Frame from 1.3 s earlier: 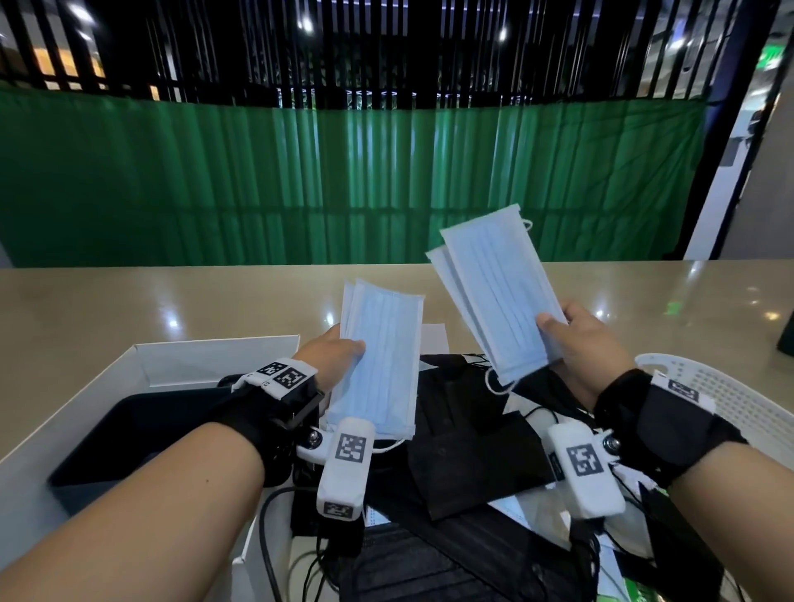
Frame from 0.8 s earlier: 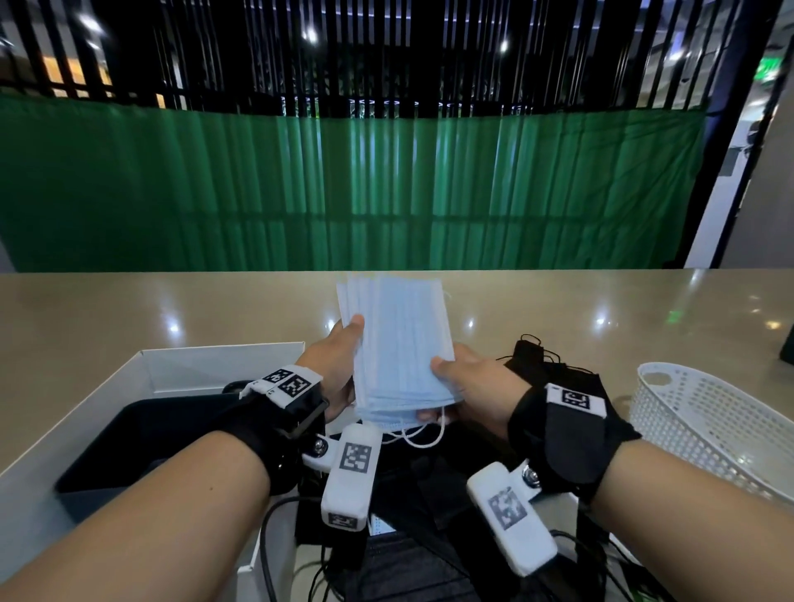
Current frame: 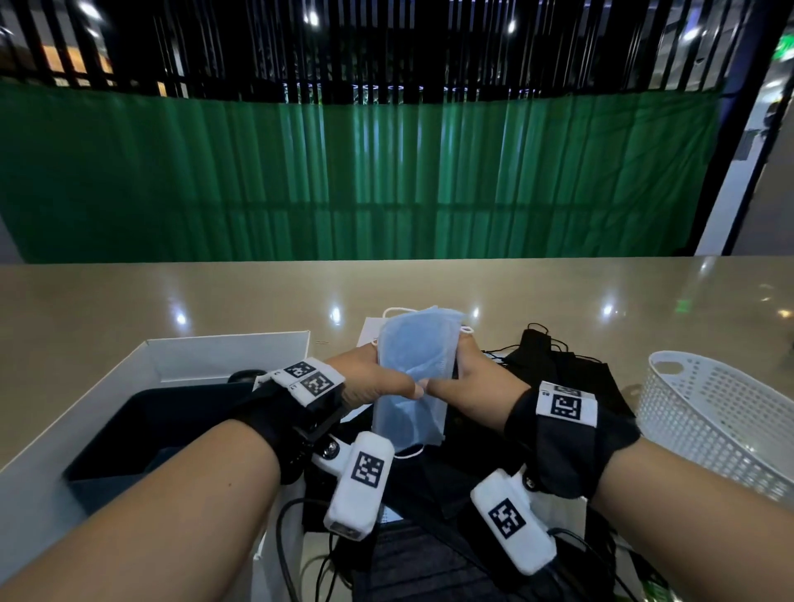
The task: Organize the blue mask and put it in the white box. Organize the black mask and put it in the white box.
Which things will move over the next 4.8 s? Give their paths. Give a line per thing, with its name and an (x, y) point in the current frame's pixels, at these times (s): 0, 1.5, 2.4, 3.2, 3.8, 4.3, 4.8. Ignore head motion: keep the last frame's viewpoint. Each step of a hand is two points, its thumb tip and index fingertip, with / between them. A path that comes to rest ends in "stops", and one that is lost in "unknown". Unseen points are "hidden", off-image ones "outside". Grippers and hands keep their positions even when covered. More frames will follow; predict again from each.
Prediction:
stack of blue masks: (416, 372) (332, 323) (135, 512) (155, 542) (136, 531) (158, 548) (112, 536)
left hand: (427, 400)/(438, 349) (296, 265)/(284, 237) (40, 480)/(55, 459) (33, 554)/(68, 508) outside/(46, 519) (88, 519)/(102, 506) (321, 355)/(337, 354)
right hand: (415, 383)/(423, 324) (423, 353)/(409, 323) (269, 438)/(246, 443) (269, 440)/(243, 438) (269, 439)/(240, 438) (269, 437)/(241, 437) (387, 425)/(374, 406)

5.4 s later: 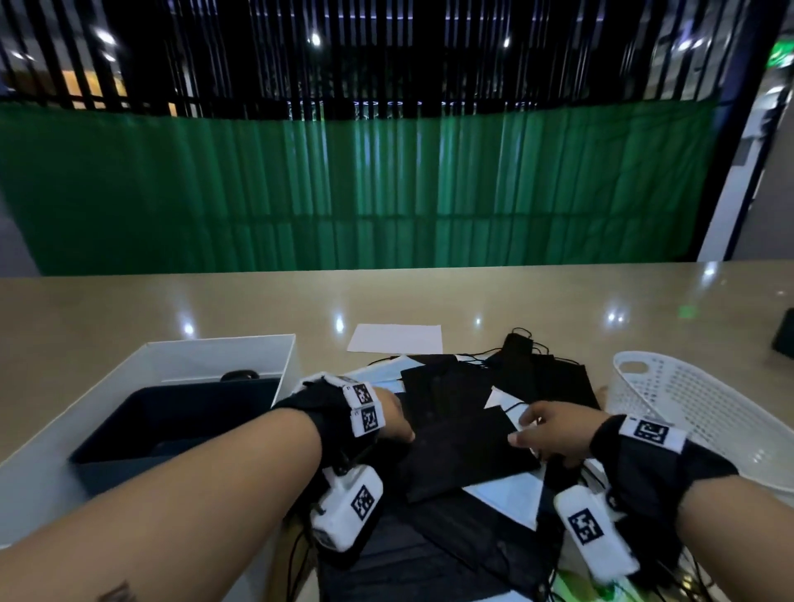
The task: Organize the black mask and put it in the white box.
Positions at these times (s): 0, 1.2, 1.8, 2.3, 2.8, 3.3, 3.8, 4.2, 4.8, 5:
single blue mask: (511, 478) (497, 454) (521, 392) (535, 426) stops
stack of black masks: (462, 452) (387, 348) (390, 352) (390, 353) (393, 357) (400, 355) (394, 352) (372, 349) stops
black pleated mask: (447, 391) (447, 391) (447, 391) (447, 391) (452, 403) (441, 346) (387, 347) hidden hidden hidden
left hand: (415, 432)/(396, 428) (381, 333)/(384, 322) (383, 339)/(384, 330) (383, 342)/(384, 331) (384, 321)/(388, 327) (383, 327)/(397, 315) (382, 320)/(396, 312) (366, 321)/(354, 308) (392, 327)/(386, 325) (391, 325)/(389, 323)
right hand: (505, 437)/(520, 433) (527, 428)/(557, 439) (578, 342)/(577, 352) (557, 376)/(567, 365) (471, 425)/(489, 423) (471, 371)/(458, 349) (421, 344)/(408, 349) (455, 389)/(460, 404) (459, 412)/(481, 404) (455, 414)/(488, 373)

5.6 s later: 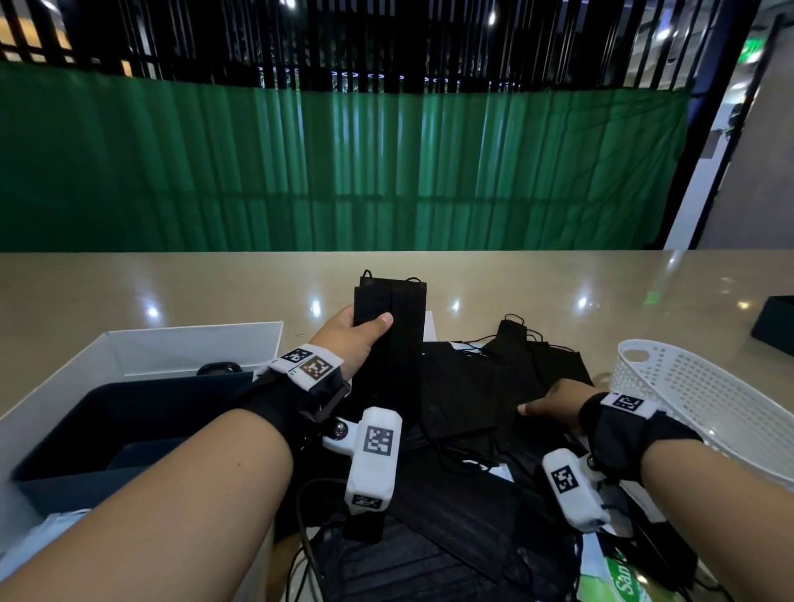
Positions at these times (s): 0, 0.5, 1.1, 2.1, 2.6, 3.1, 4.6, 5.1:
stack of black masks: (390, 350) (387, 353) (393, 358) (418, 372) (400, 349) (393, 345) (391, 369) (395, 369)
black pleated mask: (531, 434) (522, 409) (567, 311) (426, 374) hidden hidden hidden hidden
black pleated mask: (454, 391) (454, 391) (454, 391) (454, 391) (454, 391) (454, 391) (479, 350) (406, 353)
left hand: (390, 314)/(393, 310) (392, 314)/(393, 308) (386, 316)/(394, 314) (409, 319)/(420, 332) (390, 326)/(396, 319) (384, 320)/(391, 312) (374, 329)/(331, 290) (374, 282)/(376, 321)
right hand: (516, 411)/(545, 416) (504, 407)/(521, 399) (558, 311)/(561, 308) (422, 356)/(412, 349) (438, 367)/(452, 376) (451, 414)/(480, 381) (503, 340)/(517, 298) (439, 371)/(425, 342)

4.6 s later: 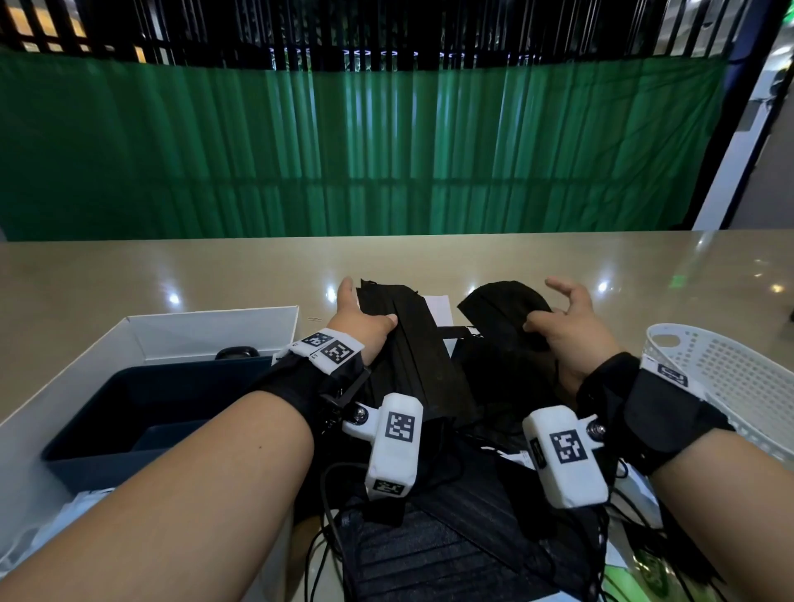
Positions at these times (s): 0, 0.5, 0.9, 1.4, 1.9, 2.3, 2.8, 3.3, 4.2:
stack of black masks: (409, 354) (414, 353) (423, 336) (441, 335) (451, 368) (438, 355) (439, 373) (455, 402) (452, 351)
black pleated mask: (506, 333) (432, 334) (435, 326) hidden hidden hidden hidden hidden hidden
left hand: (392, 313)/(347, 273) (391, 264)/(393, 304) (415, 309)/(405, 284) (417, 312)/(410, 294) (400, 293)/(381, 302) (380, 290)/(354, 264) (366, 287)/(363, 271) (412, 332)/(409, 334) (452, 353)/(440, 354)
right hand: (527, 324)/(541, 280) (460, 356)/(445, 325) (436, 372)/(453, 331) (486, 366)/(478, 358) (483, 401)/(500, 413) (484, 409)/(502, 423) (505, 388)/(523, 413) (515, 385)/(501, 366) (453, 280)/(439, 278)

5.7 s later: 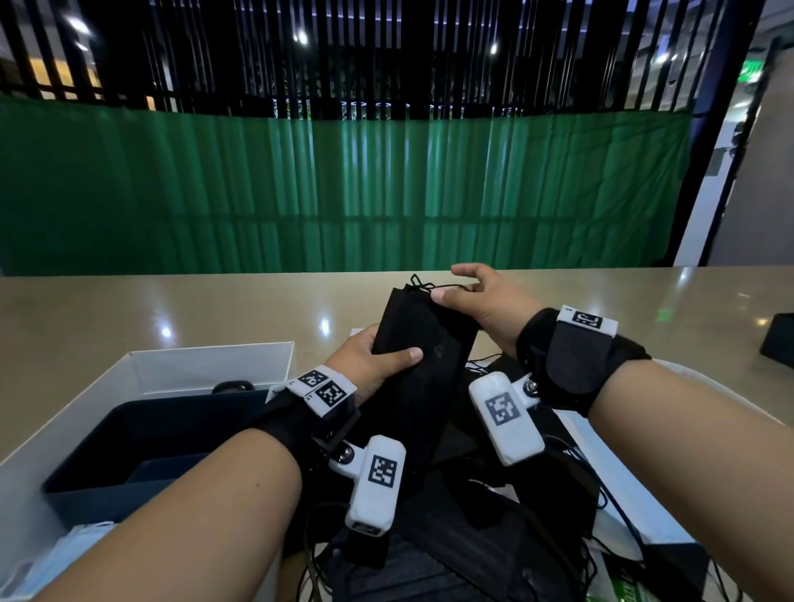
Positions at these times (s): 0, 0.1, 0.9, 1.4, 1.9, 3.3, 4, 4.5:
stack of black masks: (419, 372) (420, 373) (456, 378) (482, 333) (363, 305) hidden hidden hidden
left hand: (427, 355)/(419, 335) (425, 359)/(421, 335) (431, 408)/(434, 407) (399, 355)/(383, 365) (256, 239)/(286, 246) (343, 306)/(347, 313) (409, 411)/(393, 405) (409, 427)/(382, 416)
right hand: (426, 296)/(442, 273) (429, 305)/(441, 282) (512, 236)/(501, 221) (595, 249)/(580, 228) (491, 315)/(475, 305) (467, 386)/(459, 392) (524, 439)/(531, 431) (523, 425)/(540, 433)

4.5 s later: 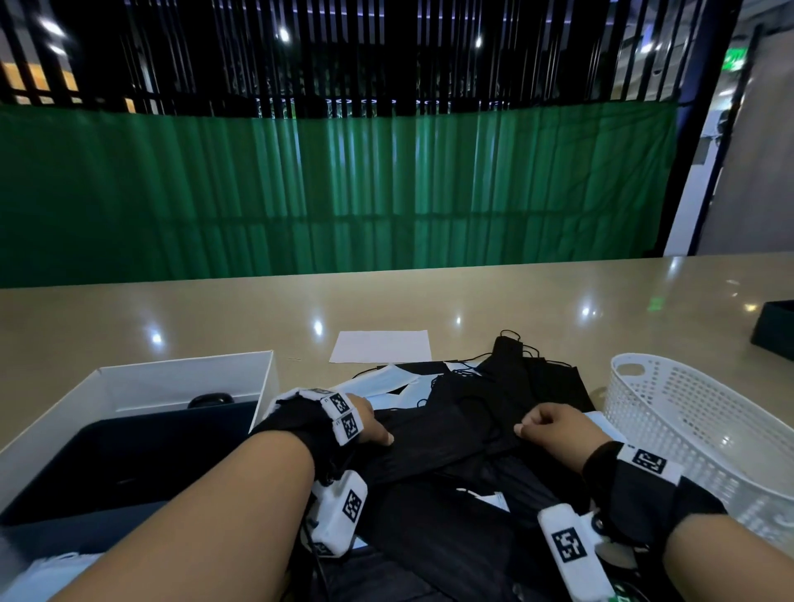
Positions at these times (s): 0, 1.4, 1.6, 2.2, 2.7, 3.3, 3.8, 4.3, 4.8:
black pleated mask: (424, 443) (385, 365) (391, 382) (430, 409) (444, 353) (418, 350) (346, 312) (365, 324) (395, 330)
black pleated mask: (486, 416) (464, 403) (463, 367) (487, 420) (458, 440) (456, 419) (399, 371) (411, 384) (402, 436)
black pleated mask: hidden (508, 398) (512, 359) (509, 368) (506, 376) (505, 414) (481, 427) (491, 415) (452, 357)
left hand: (394, 435)/(367, 424) (388, 349)/(387, 346) (411, 371)/(415, 359) (413, 408)/(426, 391) (434, 423)/(429, 417) (437, 402)/(423, 394) (380, 359)/(384, 326) (394, 352)/(398, 363) (421, 366)/(427, 378)
right hand: (512, 429)/(529, 436) (479, 415)/(483, 411) (486, 384)/(479, 371) (468, 437)/(452, 423) (472, 434)/(457, 419) (480, 416)/(460, 408) (485, 410)/(465, 404) (503, 393)/(478, 387) (462, 345)/(447, 340)

